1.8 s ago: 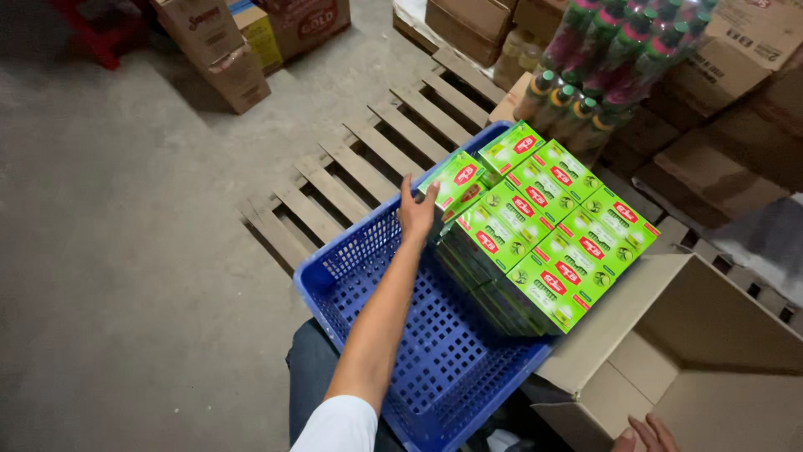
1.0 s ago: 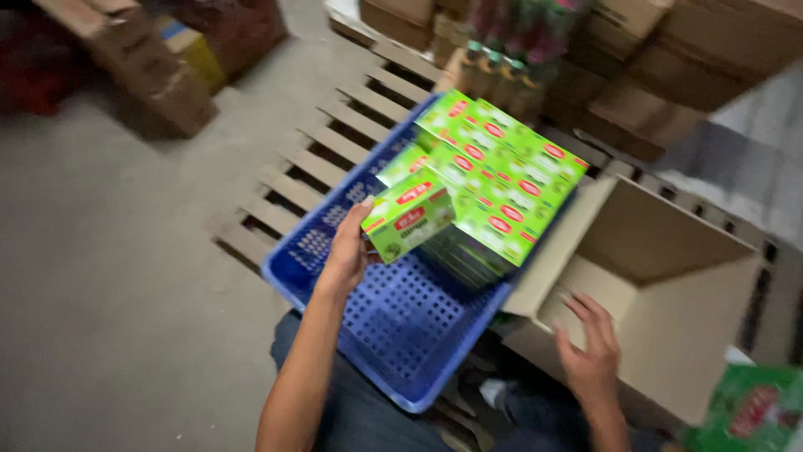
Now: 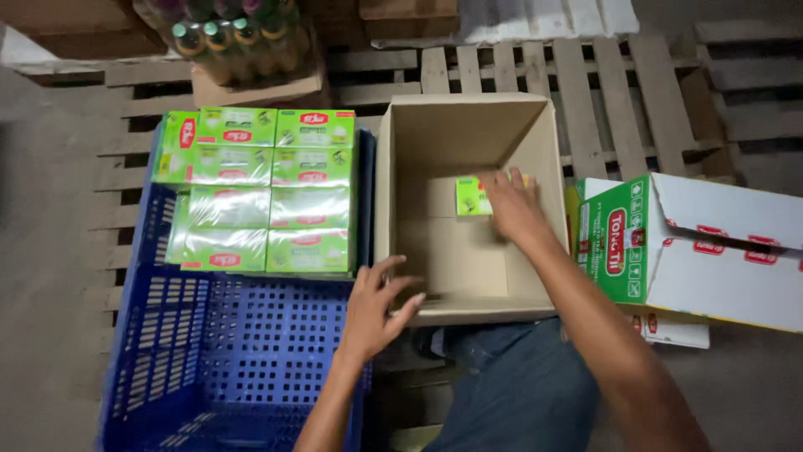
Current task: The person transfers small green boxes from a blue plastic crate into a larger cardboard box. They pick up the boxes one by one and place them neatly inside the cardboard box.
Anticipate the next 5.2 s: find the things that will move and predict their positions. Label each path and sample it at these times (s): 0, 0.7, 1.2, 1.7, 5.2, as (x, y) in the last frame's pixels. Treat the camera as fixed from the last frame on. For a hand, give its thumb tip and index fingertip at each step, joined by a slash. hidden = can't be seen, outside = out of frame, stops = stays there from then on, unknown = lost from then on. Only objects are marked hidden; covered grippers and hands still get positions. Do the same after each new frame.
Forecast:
small green tea box: (489, 195) (483, 176) (480, 172) (479, 176) (476, 168)
small green tea box: (177, 147) (177, 147) (177, 147) (177, 147) (113, 191)
left hand: (421, 296)/(419, 283) (409, 300)/(385, 309) (408, 299)/(384, 309) (408, 298)/(386, 304) (112, 212)/(42, 202)
right hand: (496, 217)/(485, 182) (487, 179)/(480, 160) (481, 182)/(480, 163) (482, 186)/(479, 167) (443, 256)/(443, 246)

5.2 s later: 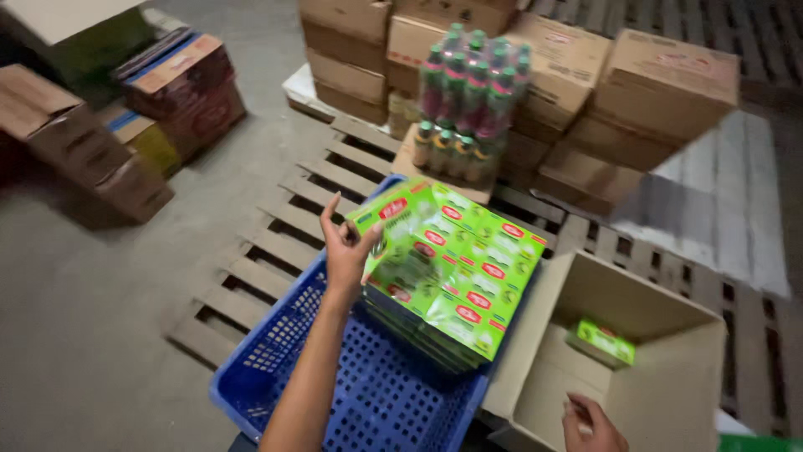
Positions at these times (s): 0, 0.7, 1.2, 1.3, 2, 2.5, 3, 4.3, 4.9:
small green tea box: (386, 213) (593, 396) (607, 364) (603, 363) (598, 362) stops
left hand: (377, 226)/(339, 196) (584, 399)/(555, 332) (582, 433)/(582, 379) (581, 430)/(580, 382) (572, 427)/(572, 396) (575, 426)/(571, 395) (577, 433)/(576, 411) (363, 302)/(399, 269) (386, 291)/(389, 277)
right hand: (568, 406)/(570, 395) (588, 436)/(600, 374) (606, 390)/(615, 351) (618, 392)/(610, 348) (604, 386)/(598, 345) (610, 384)/(596, 344) (573, 414)/(562, 415) (575, 398)/(585, 415) (580, 400)/(588, 414)

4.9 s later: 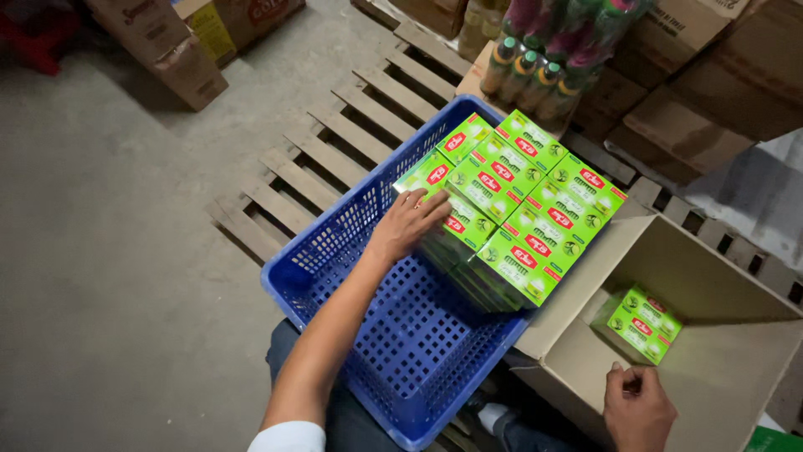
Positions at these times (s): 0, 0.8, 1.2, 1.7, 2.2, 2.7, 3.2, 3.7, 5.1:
small green tea box: (462, 221) (496, 331) (633, 387) (661, 400) (622, 354) stops
left hand: (442, 221)/(448, 208) (471, 352)/(474, 278) (608, 417)/(631, 339) (640, 415)/(676, 348) (629, 388)/(646, 341) (619, 379)/(628, 350) (614, 378)/(624, 353) (625, 374)/(631, 351) (472, 292)/(503, 237)
right hand: (619, 367)/(625, 381) (610, 370)/(611, 366) (624, 434)/(659, 376) (657, 398)/(630, 364) (615, 376)/(627, 334) (613, 375)/(623, 326) (618, 375)/(615, 328) (609, 379)/(619, 329) (586, 374)/(587, 392)

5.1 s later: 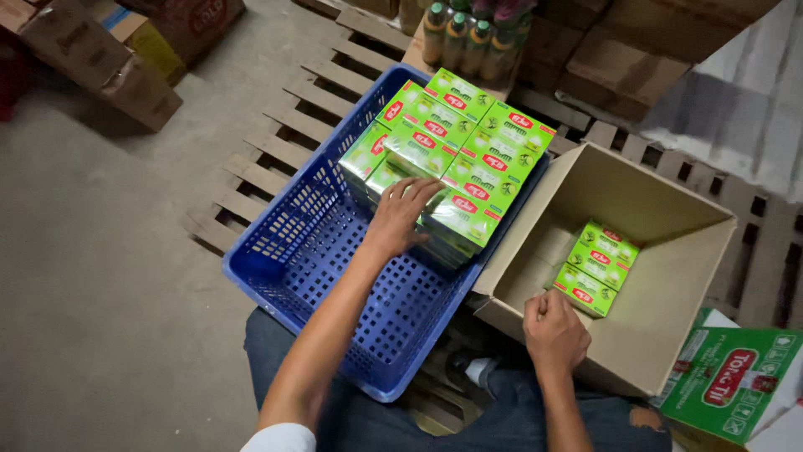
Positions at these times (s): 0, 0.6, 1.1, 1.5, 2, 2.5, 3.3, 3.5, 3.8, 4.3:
small green tea box: (462, 213) (473, 188) (474, 228) (588, 279) (583, 285) (577, 312) (563, 323) (560, 326) (563, 322) (576, 318)
left hand: (427, 245)/(441, 185) (431, 237)/(443, 189) (456, 251)/(448, 191) (543, 297)/(568, 234) (567, 299)/(581, 236) (569, 281)/(582, 245) (569, 280)/(587, 259) (569, 281)/(585, 260) (570, 283)/(586, 264) (572, 285)/(587, 267)
right hand: (542, 300)/(545, 317) (543, 296)/(546, 311) (557, 285)/(564, 279) (612, 298)/(639, 247) (571, 320)/(585, 267) (576, 335)/(575, 293) (558, 338)/(563, 309) (559, 317)/(566, 316) (559, 336)/(566, 317) (581, 323)/(551, 303)

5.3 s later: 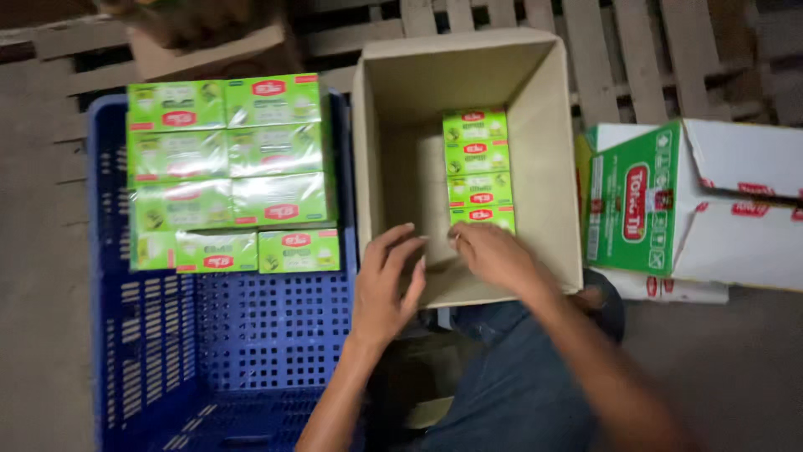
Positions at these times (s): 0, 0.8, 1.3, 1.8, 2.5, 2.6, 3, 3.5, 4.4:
small green tea box: (182, 205) (182, 205) (182, 205) (187, 209) (170, 221) (140, 231) (156, 286) (428, 272) (475, 253)
left hand: (420, 261)/(424, 240) (202, 289)/(160, 255) (224, 251)/(157, 199) (190, 246)/(137, 190) (168, 259)/(117, 202) (159, 259)/(77, 221) (191, 315)/(113, 286) (405, 309)/(392, 227) (429, 248)/(410, 196)
right hand: (459, 241)/(449, 239) (465, 244)/(464, 245) (480, 228)/(480, 223) (491, 217)/(491, 217) (484, 224)/(485, 221) (480, 226)/(480, 225) (460, 244)/(461, 240) (522, 237)/(499, 201) (485, 271)/(437, 246)

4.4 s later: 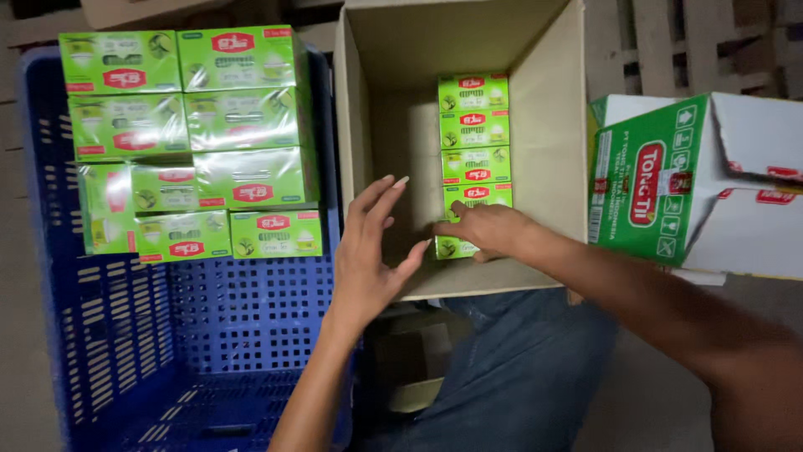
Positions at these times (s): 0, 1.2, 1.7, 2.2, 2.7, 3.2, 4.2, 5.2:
small green tea box: (250, 178) (250, 178) (250, 178) (250, 178) (250, 178) (250, 178) (257, 179) (286, 232)
left hand: (424, 240)/(402, 182) (425, 229)/(424, 202) (425, 231)/(425, 205) (423, 229)/(426, 205) (426, 234)/(428, 208) (410, 248)/(414, 225) (286, 216)/(192, 175) (296, 291)/(199, 229)
right hand: (482, 256)/(431, 228) (468, 227)/(445, 234) (472, 221)/(444, 224) (442, 188)/(431, 180) (430, 202)/(421, 154) (451, 238)/(449, 228) (456, 236)/(458, 235) (459, 239)/(456, 222)

